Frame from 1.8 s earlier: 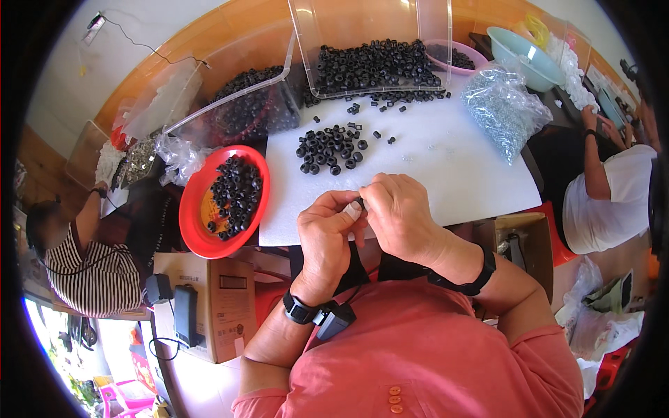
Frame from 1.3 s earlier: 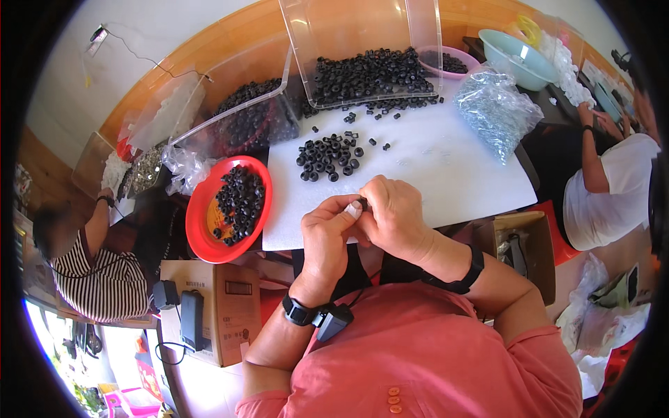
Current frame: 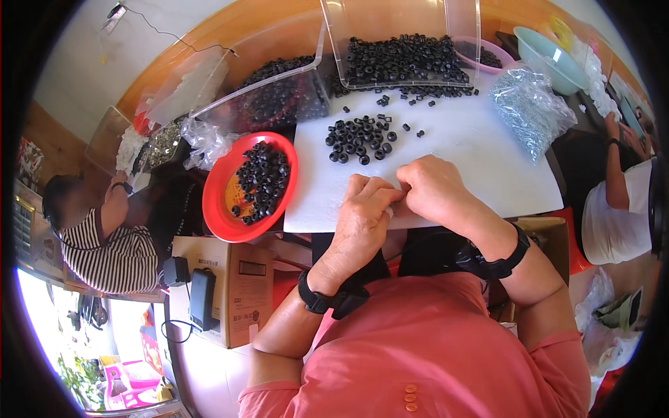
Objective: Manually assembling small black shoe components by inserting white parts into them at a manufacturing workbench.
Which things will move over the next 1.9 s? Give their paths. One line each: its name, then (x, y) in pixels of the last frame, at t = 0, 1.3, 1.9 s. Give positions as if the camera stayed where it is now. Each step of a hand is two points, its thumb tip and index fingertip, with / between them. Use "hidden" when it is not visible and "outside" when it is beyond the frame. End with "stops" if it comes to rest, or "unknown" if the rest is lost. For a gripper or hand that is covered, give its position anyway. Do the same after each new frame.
left hand: (384, 212)/(401, 195) (387, 204)/(400, 192) (398, 194)/(402, 187)
right hand: (406, 195)/(410, 193) (405, 197)/(414, 191) (417, 184)/(413, 185)

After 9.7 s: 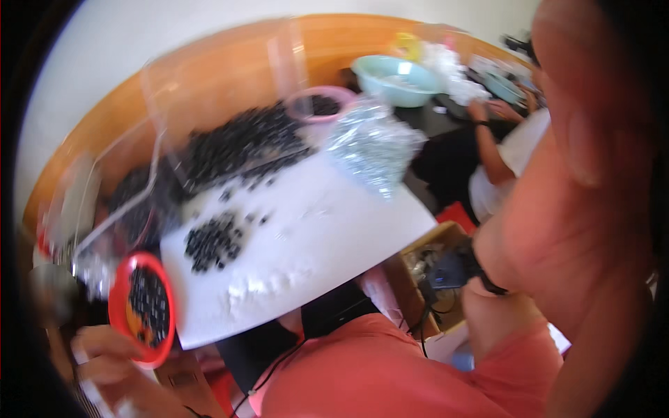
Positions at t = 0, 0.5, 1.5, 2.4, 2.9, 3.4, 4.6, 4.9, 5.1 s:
small metal wire clip: hidden hidden (290, 221) (299, 220) (302, 213) (300, 214) (302, 210) (311, 202) (307, 216)
left hand: (88, 344)/(79, 343) (234, 264)/(232, 252) (291, 231)/(284, 222) (293, 221)/(297, 227) (299, 221)/(299, 222) (285, 218)/(293, 227) (294, 223)/(297, 227) (285, 231)/(286, 227) (279, 249)/(277, 241)
right hand: (497, 96)/(487, 77) (385, 163)/(384, 155) (293, 216)/(292, 215) (304, 210)/(296, 202) (304, 208)/(305, 199) (303, 209)/(305, 202) (309, 214)/(303, 204) (316, 208)/(313, 196) (314, 210)/(309, 199)

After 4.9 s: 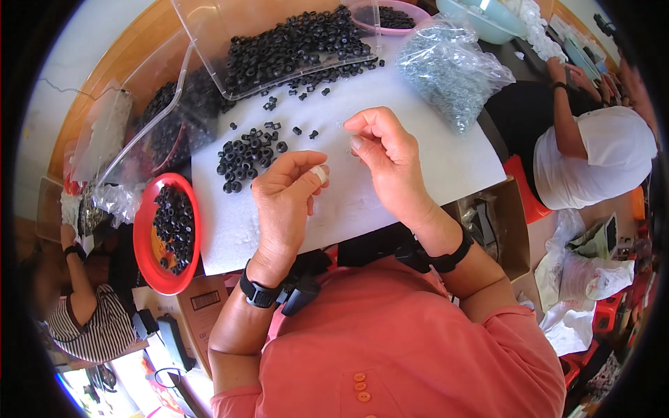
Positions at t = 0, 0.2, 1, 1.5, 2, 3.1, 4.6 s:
black plastic bead: (256, 185) (256, 185) (256, 185) (256, 185) hidden (280, 211) (272, 214)
small metal wire clip: (352, 135) (347, 150) (335, 157) (334, 160) (312, 179) hidden hidden
left hand: (320, 166)/(321, 161) (311, 187)/(310, 176) (255, 195)/(259, 181) (255, 199)/(258, 181) (285, 202)/(289, 185) (298, 201)/(302, 185) (290, 207)/(296, 193)
right hand: (357, 141)/(355, 128) (355, 144)/(350, 131) (338, 162)/(338, 152) (338, 164)/(338, 153) (317, 183)/(313, 171) (316, 199)/(307, 195) (327, 171)/(325, 167)

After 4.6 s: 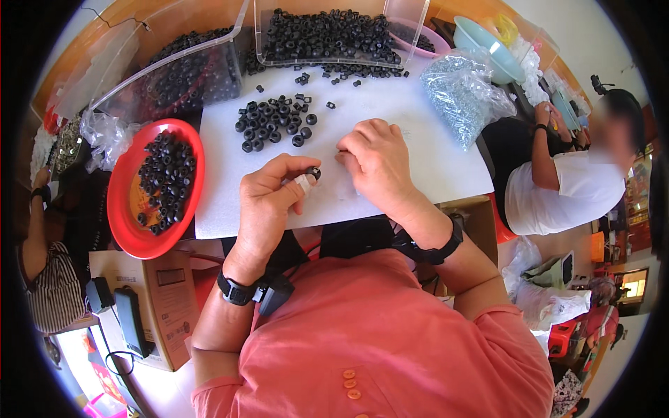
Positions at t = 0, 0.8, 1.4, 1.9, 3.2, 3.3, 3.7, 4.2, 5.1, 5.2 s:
right hand: (344, 154)/(346, 149) (344, 158)/(348, 158) (341, 158)/(337, 153) (334, 157)/(324, 149) (319, 155)/(321, 152) (316, 156)/(318, 154) (320, 160)/(317, 156) (318, 165)/(316, 163) (316, 188)/(318, 172) (315, 193)/(318, 176)

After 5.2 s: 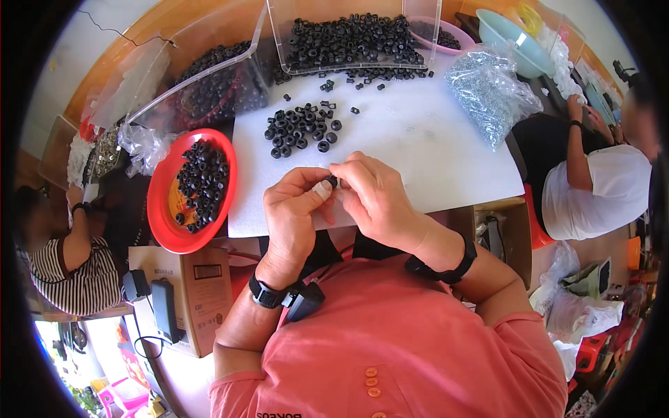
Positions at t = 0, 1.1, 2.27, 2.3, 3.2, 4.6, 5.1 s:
black plastic bead: (336, 124) (336, 124) (337, 127) (339, 128) (359, 170) (336, 181) (334, 185)
left hand: (327, 181)/(331, 174) (335, 187)/(342, 188) (332, 136)/(331, 128) (332, 133)/(331, 128) (355, 172)/(359, 159) (334, 176)/(341, 173) (329, 182)/(338, 171)
right hand: (340, 195)/(341, 180) (336, 194)/(347, 186) (394, 112)/(388, 110) (394, 111)/(388, 110) (371, 159)/(371, 155) (345, 182)/(345, 175) (353, 182)/(344, 175)

